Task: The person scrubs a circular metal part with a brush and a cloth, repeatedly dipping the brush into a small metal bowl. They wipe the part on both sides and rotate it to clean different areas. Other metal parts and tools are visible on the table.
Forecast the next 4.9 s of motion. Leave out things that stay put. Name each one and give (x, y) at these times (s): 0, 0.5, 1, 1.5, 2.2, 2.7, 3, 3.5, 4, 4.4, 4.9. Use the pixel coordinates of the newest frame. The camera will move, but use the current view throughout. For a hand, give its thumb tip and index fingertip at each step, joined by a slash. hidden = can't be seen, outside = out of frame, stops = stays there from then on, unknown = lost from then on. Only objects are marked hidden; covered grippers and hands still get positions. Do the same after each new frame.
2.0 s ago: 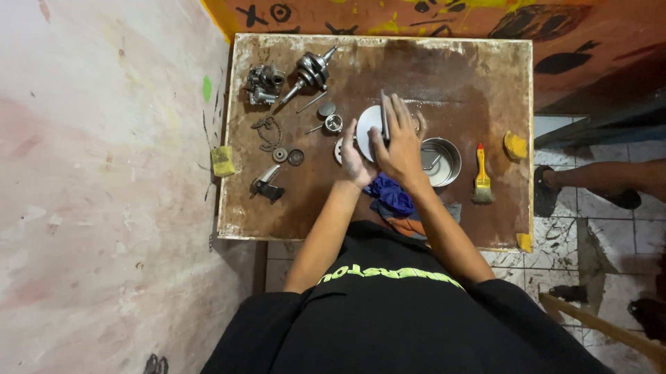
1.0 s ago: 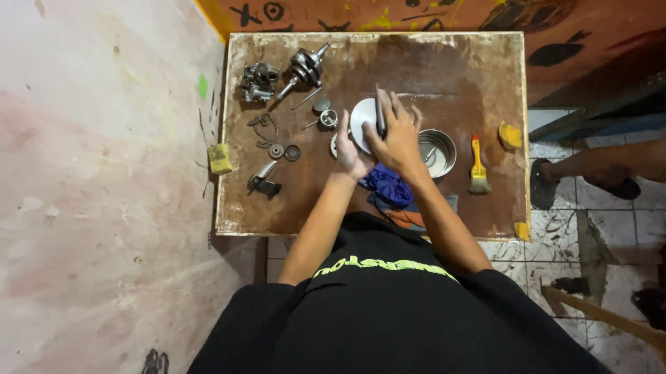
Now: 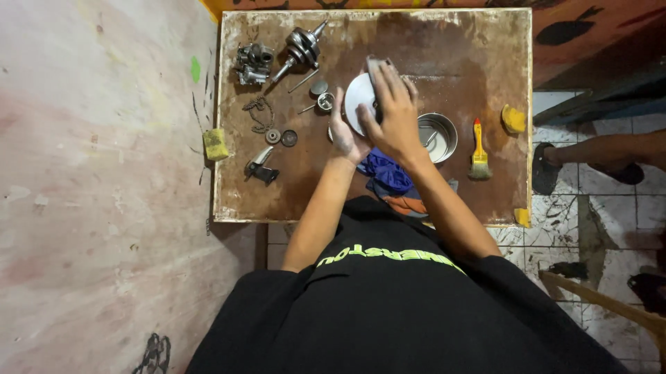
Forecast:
round silver metal pulley disc: (368, 103) (346, 101) (344, 108) (362, 103) (372, 104) (366, 104) (367, 108) (370, 110) (376, 109) (379, 111) (382, 115)
folded gray sandpaper: (377, 83) (419, 110) (425, 146) (432, 110) (375, 84) (353, 121) (349, 121) (387, 98) (365, 123) (378, 123) (381, 107)
left hand: (339, 91)/(368, 81) (301, 92)/(335, 63) (322, 97)/(324, 68) (328, 94)/(337, 74) (327, 94)/(354, 67) (315, 102)/(351, 73) (318, 101)/(360, 78) (313, 104)/(362, 80) (316, 101)/(377, 93) (315, 100)/(380, 94) (322, 100)/(382, 94)
right hand: (360, 106)/(373, 63) (420, 120)/(417, 107) (427, 154)/(429, 152) (421, 106)/(433, 92) (367, 111)/(375, 77) (356, 148)/(347, 125) (355, 147)/(344, 125) (384, 113)/(387, 96) (364, 149)/(360, 125) (376, 139)/(375, 118) (373, 124)/(379, 89)

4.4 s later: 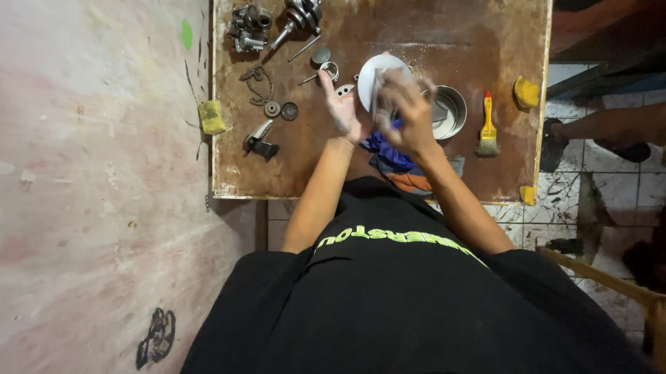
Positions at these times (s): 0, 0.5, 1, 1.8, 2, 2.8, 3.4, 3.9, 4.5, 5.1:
round silver metal pulley disc: (384, 84) (387, 88) (369, 91) (365, 81) (369, 80) (352, 73) (361, 81) (365, 86) (362, 75) (353, 70)
folded gray sandpaper: (382, 98) (387, 80) (380, 103) (430, 116) (425, 119) (373, 73) (392, 61) (371, 86) (401, 82) (387, 61)
left hand: (315, 72)/(386, 65) (322, 72)/(388, 66) (309, 85)/(364, 74) (315, 72)/(358, 52) (320, 66)/(366, 47) (316, 63)/(344, 35) (326, 66)/(355, 47) (330, 70)/(359, 50) (322, 60)/(355, 33) (320, 61)/(340, 32)
right hand: (380, 115)/(379, 92) (378, 99)/(385, 59) (378, 133)/(376, 100) (419, 131)/(428, 120) (419, 125)/(432, 118) (381, 107)/(379, 80) (388, 78)/(388, 81) (376, 92)/(388, 75) (387, 80)/(388, 74) (378, 73)/(392, 36)

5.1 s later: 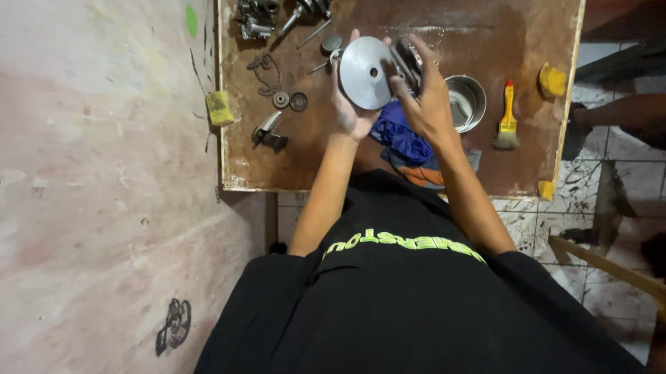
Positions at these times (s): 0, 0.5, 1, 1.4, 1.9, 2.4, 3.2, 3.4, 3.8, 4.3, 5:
round silver metal pulley disc: (368, 73) (364, 74) (368, 75) (383, 72) (390, 91) (388, 86) (383, 87) (386, 97) (388, 96) (351, 106) (360, 88)
folded gray sandpaper: (406, 64) (379, 89) (370, 88) (364, 93) (399, 72) (398, 88) (367, 102) (399, 82) (372, 104) (453, 125) (462, 41)
left hand: (334, 63)/(356, 30) (328, 62)/(359, 37) (333, 64)/(362, 38) (347, 61)/(383, 40) (355, 73)/(398, 65) (352, 71)/(389, 62) (367, 47)/(398, 40) (364, 65)/(393, 58) (360, 73)/(389, 68) (325, 91)/(348, 77) (311, 77)/(361, 54)
right hand: (396, 77)/(413, 37) (377, 106)/(378, 66) (381, 101)/(366, 79) (375, 108)/(364, 79) (394, 89)/(392, 59) (380, 115)/(375, 82) (380, 115)/(377, 74) (398, 99)/(400, 60) (382, 122)/(377, 87) (462, 120)/(461, 121) (455, 52)/(463, 34)

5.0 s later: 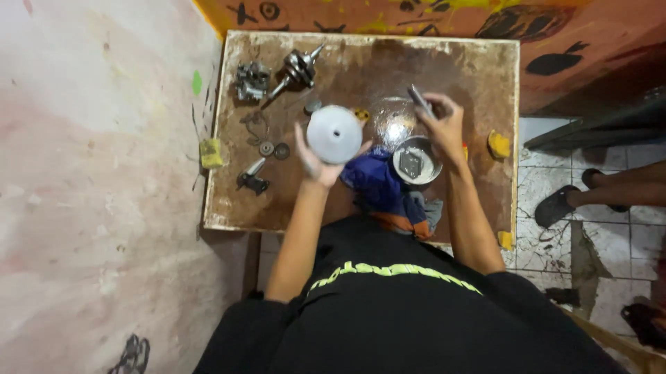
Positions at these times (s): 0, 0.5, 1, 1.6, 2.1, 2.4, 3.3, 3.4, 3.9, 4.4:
round silver metal pulley disc: (335, 134) (345, 120) (352, 126) (333, 119) (329, 118) (335, 125) (352, 130) (349, 128) (341, 132) (336, 139)
folded gray sandpaper: (420, 102) (362, 114) (360, 111) (349, 118) (348, 109) (340, 117) (352, 130) (333, 148) (351, 138) (363, 133)
left hand: (293, 123)/(336, 107) (316, 99)/(354, 93) (312, 101)/(361, 96) (291, 112)/(326, 89) (291, 110)/(325, 90) (296, 113)/(333, 94) (316, 112)/(353, 98) (314, 111)/(351, 95) (304, 120)/(331, 107) (304, 133)/(327, 107)
right hand: (416, 110)/(421, 97) (371, 134)/(354, 103) (350, 140)/(352, 100) (342, 137)/(345, 106) (340, 134)/(342, 102) (333, 143)/(334, 108) (338, 148)/(342, 115) (333, 171)/(331, 141) (347, 166)/(344, 134) (363, 147)/(359, 119)

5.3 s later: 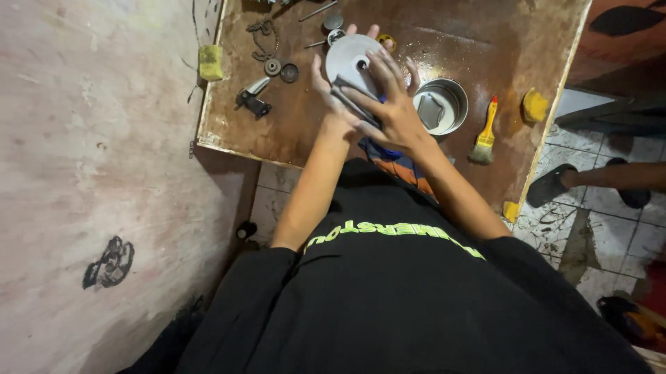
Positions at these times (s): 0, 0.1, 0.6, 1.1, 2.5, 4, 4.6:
round silver metal pulley disc: (357, 68) (354, 70) (367, 79) (370, 76) (395, 82) (372, 62) (365, 72)
folded gray sandpaper: (354, 101) (366, 89) (361, 93) (377, 89) (410, 65) (395, 73) (424, 110)
left hand: (315, 54)/(355, 23) (311, 56)/(350, 23) (334, 52)/(378, 39) (335, 56)/(374, 31) (359, 42)/(408, 48) (322, 33)/(385, 23) (327, 43)/(371, 39)
right hand: (355, 113)/(350, 84) (367, 104)/(360, 81) (362, 114)/(358, 84) (372, 112)/(372, 79) (400, 77)/(406, 45) (396, 99)/(394, 68) (412, 118)/(428, 122)

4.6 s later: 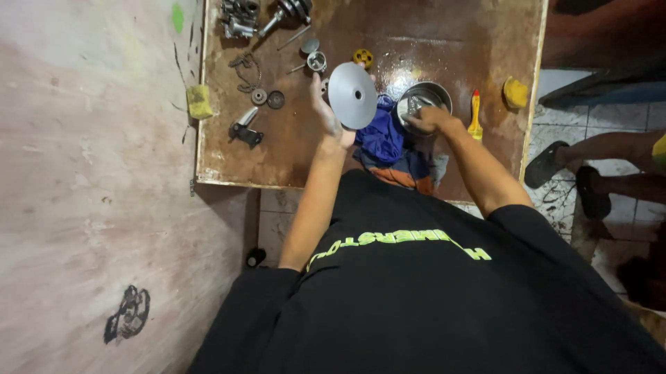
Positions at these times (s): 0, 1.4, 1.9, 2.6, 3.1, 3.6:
round silver metal pulley disc: (353, 96) (376, 59) (387, 52) (369, 53) (348, 63) (354, 62)
folded gray sandpaper: (415, 114) (388, 29) (366, 53) (361, 51) (370, 68) (357, 49)
left hand: (312, 75)/(354, 64) (347, 31)/(382, 20) (350, 34)/(393, 13) (339, 44)/(377, 29) (312, 48)/(349, 16) (317, 51)/(359, 35)
right hand: (404, 124)/(421, 125) (373, 64)/(386, 32) (348, 103)/(371, 95) (340, 115)/(347, 62) (363, 110)/(362, 77) (351, 93)/(350, 51)

